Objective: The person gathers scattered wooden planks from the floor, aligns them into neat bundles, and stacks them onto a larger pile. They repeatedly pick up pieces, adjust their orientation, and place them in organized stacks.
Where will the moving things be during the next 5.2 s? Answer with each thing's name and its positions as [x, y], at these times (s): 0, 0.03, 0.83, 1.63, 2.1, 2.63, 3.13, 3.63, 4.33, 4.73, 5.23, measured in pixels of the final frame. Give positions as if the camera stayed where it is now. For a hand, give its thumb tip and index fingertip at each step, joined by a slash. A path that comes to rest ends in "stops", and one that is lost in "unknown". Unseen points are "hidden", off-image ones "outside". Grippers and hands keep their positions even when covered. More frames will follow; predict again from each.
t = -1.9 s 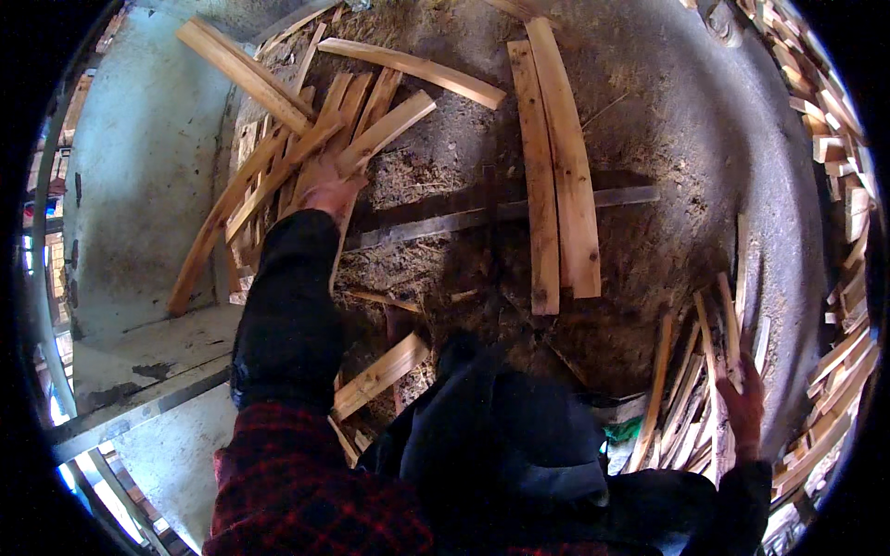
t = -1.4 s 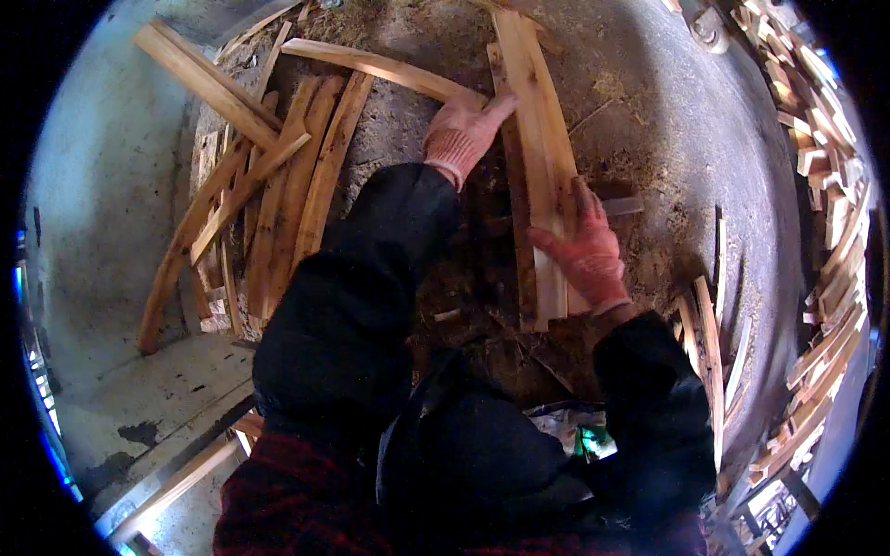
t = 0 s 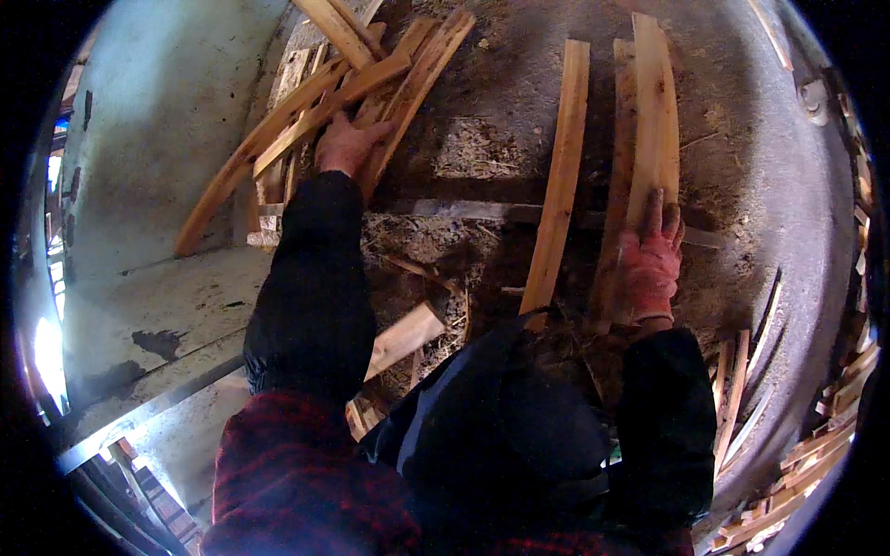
bundle of wooden planks: [642, 174] [642, 174] [642, 174] [608, 142] [611, 150] [608, 143] stops
pale wooden plank: [648, 153] [644, 153] [649, 163] [628, 111] [626, 117] [622, 95] [615, 69] [615, 69] hidden hidden hidden
light brown wooden plank: [563, 181] [563, 181] [563, 181] [590, 144] [596, 139] hidden hidden hidden hidden hidden hidden
bunch of brown wooden planks: [392, 111] [391, 115] [516, 161] [570, 146] [574, 146] [571, 161] stops
tan wooden plank: [328, 108] [328, 108] [328, 108] [328, 108] [354, 101] [603, 35] [601, 91] [587, 89] [609, 87] stops
wide light wooden plank: [331, 25] [331, 25] [331, 25] [331, 25] [331, 25] [331, 25] outside [300, 15] [559, 143] [506, 144] [506, 144]
brown wooden plank: hidden hidden hidden hidden hidden outside outside outside outside outside [376, 2]
left hand: [389, 127]/[347, 112] [390, 127]/[351, 114] [541, 162]/[506, 126] [553, 138]/[520, 101] [423, 86]/[413, 54] outside [360, 26]/[322, 36] [362, 23]/[350, 26] [582, 190]/[551, 152] [399, 23]/[374, 30] [420, 38]/[402, 31]
right hand: [622, 228]/[656, 189] [623, 228]/[656, 189] [624, 226]/[654, 191] [575, 190]/[627, 148] [572, 187]/[624, 155] [567, 194]/[616, 128] [587, 187]/[644, 142] [583, 185]/[641, 144] [577, 172]/[628, 130] [572, 185]/[628, 136] [577, 188]/[631, 140]

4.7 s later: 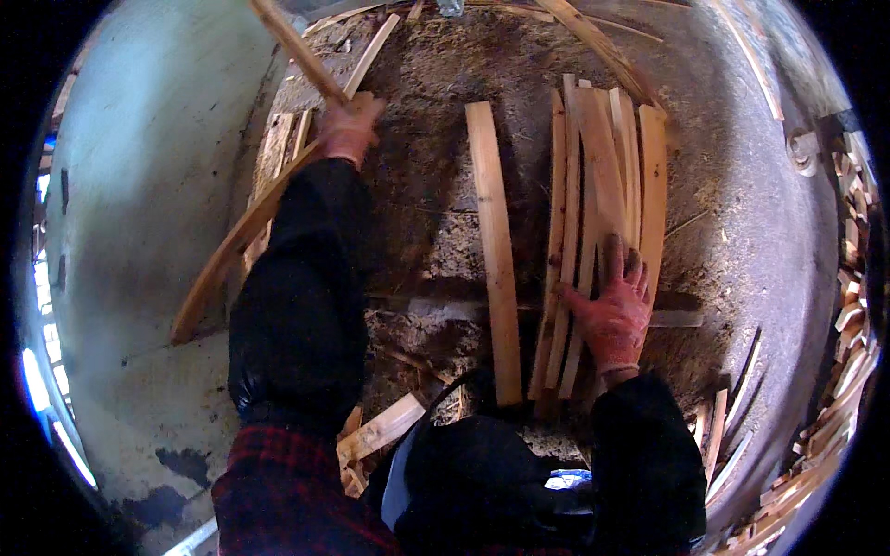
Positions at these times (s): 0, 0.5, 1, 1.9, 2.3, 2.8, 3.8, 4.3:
brown wooden plank: [309, 63] [348, 84] [523, 292] [517, 265] [517, 265] hidden hidden hidden
knotty wooden plank: [250, 222] [250, 222] [250, 222] [478, 284] [526, 308] stops
knotty wooden plank: [306, 264] [306, 264] [306, 264] [306, 264] [321, 195] [428, 212] [514, 243] [514, 243]
yellowish wooden plank: hidden hidden hidden hidden hidden hidden [325, 132] [380, 162]
left hand: [372, 103]/[346, 106] [395, 119]/[376, 109] [491, 298]/[444, 252] [468, 155]/[466, 127] [349, 221]/[311, 202] [453, 182]/[443, 181] [344, 172]/[319, 173] [416, 215]/[392, 206]
right hand: [554, 290]/[611, 234] [560, 292]/[614, 237] [578, 258]/[610, 222] [588, 259]/[612, 225] [592, 263]/[611, 231] [581, 262]/[604, 227] stops

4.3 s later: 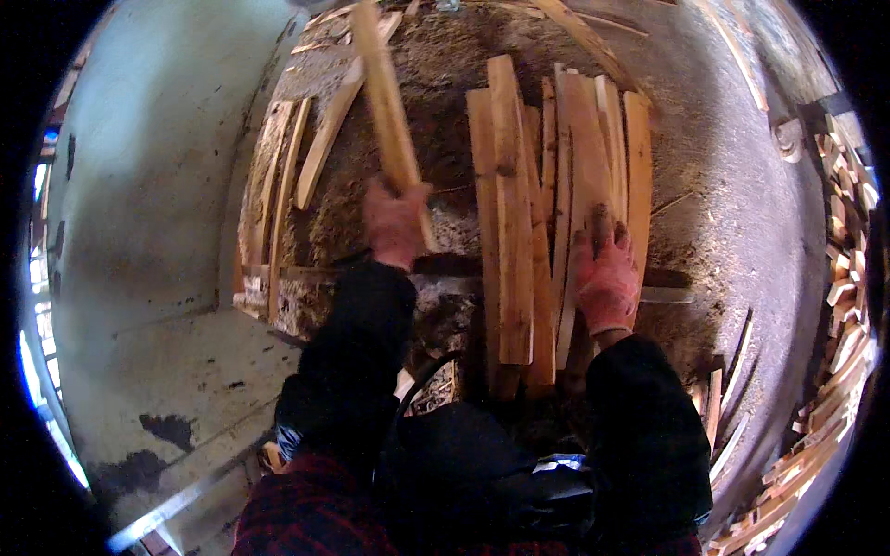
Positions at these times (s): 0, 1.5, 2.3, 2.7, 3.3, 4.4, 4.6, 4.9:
tan wooden plank: [588, 160] [588, 160] [588, 160] [588, 160] [588, 160] [588, 160] [585, 222] [584, 234]
yellowish wooden plank: [389, 118] [505, 213] [505, 213] [505, 213] [505, 213] [505, 213] [576, 285] [586, 328]
pale wooden plank: [338, 108] [418, 139] [477, 210] [477, 210] hidden [474, 205] [495, 208] [535, 209]
thin wooden slat: [284, 195] [284, 195] [284, 195] [300, 189] [696, 254] [711, 352] stops
left hand: [413, 189]/[390, 183] [417, 184]/[399, 180] [313, 193]/[280, 191] [299, 219]/[297, 221] [621, 295]/[617, 260] [492, 196]/[478, 180] [522, 213]/[497, 176] [543, 219]/[499, 169]
right hand: [575, 239]/[598, 206] [577, 234]/[598, 206] [583, 236]/[600, 208] [579, 238]/[599, 212] [677, 337]/[669, 266] [639, 293]/[643, 279] [639, 284]/[632, 274] [609, 285]/[617, 275]

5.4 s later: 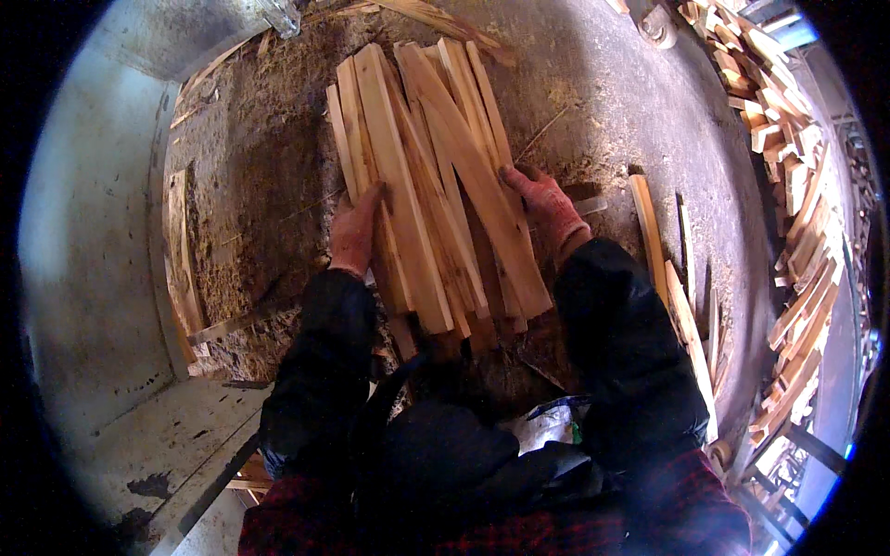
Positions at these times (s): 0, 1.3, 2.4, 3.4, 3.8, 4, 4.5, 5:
bundle of wooden planks: [434, 188] [478, 216] [517, 237] [800, 459] [775, 422] [776, 406] hidden hidden
left hand: [375, 185]/[361, 188] [400, 210]/[428, 208] [443, 214]/[455, 201] [828, 441]/[817, 420] [764, 420]/[787, 389] [759, 395]/[765, 398] [724, 446]/[718, 419] [700, 438]/[685, 407]
right hand: [505, 173]/[511, 169] [551, 164]/[503, 176] [617, 274]/[555, 225] [809, 483]/[809, 459] [776, 431]/[772, 438] [775, 435]/[776, 418] [775, 429]/[776, 426] [779, 423]/[781, 422]

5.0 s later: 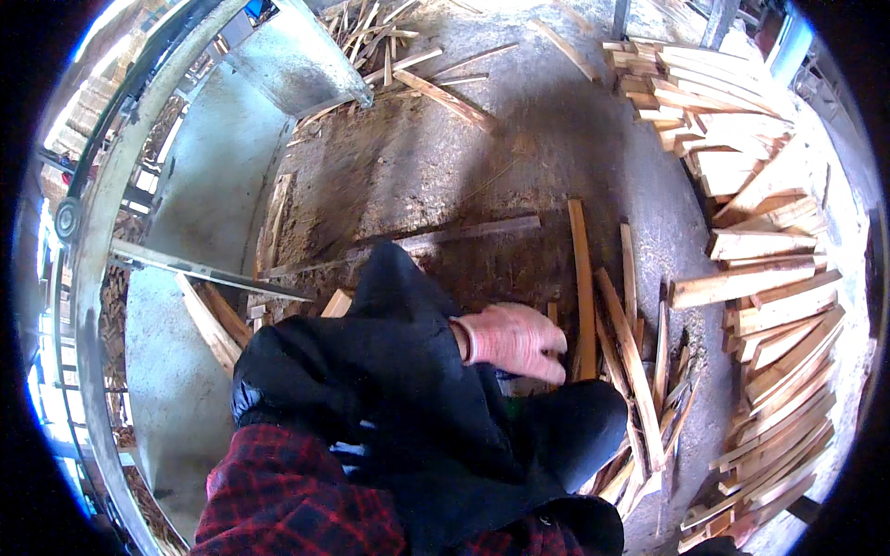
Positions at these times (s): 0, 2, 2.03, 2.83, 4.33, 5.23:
light wooden board: [445, 100] [445, 100] [445, 100] [430, 101] [519, 38] [521, 49]
light wooden board: hidden [391, 65] [391, 65] [391, 65] [403, 64] [508, 32]
left hand: [559, 379]/[556, 353] [507, 5]/[509, 30] [507, 6]/[510, 30] [491, 77]/[474, 95] [433, 67]/[427, 59] outside/[492, 8]
right hand: [774, 485]/[779, 486] [585, 18]/[592, 44] [580, 13]/[585, 37] [525, 35]/[522, 53] [505, 9]/[514, 32] [507, 4]/[507, 27]

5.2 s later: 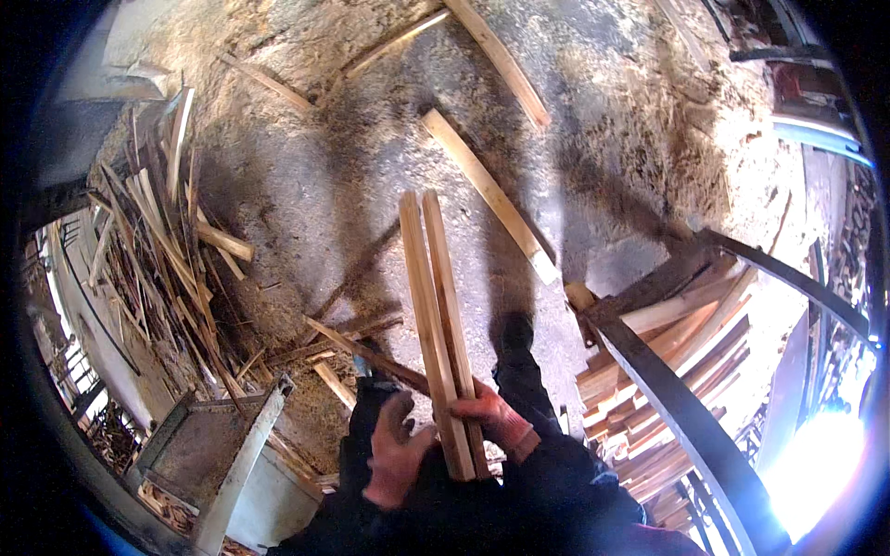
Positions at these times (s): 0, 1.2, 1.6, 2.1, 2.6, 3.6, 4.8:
light wooden board: [453, 334] [380, 338] [310, 384] [362, 225] [341, 167] [495, 550] hidden
light wooden board: [431, 334] [369, 332] hidden hidden hidden hidden hidden
wide pale wooden board: [492, 192] [426, 355] [356, 362] [357, 256] [367, 267] [495, 514] hidden
left hand: [438, 430]/[423, 397] [412, 397]/[435, 395] [359, 401]/[388, 403] [353, 290]/[382, 311] [373, 291]/[392, 305] [491, 532]/[504, 531] outside/[438, 534]
right hand: [452, 408]/[445, 381] [427, 408]/[445, 390] [341, 442]/[382, 406] [513, 147]/[540, 132] [501, 137]/[507, 140] outside/[498, 548] [593, 545]/[592, 526]

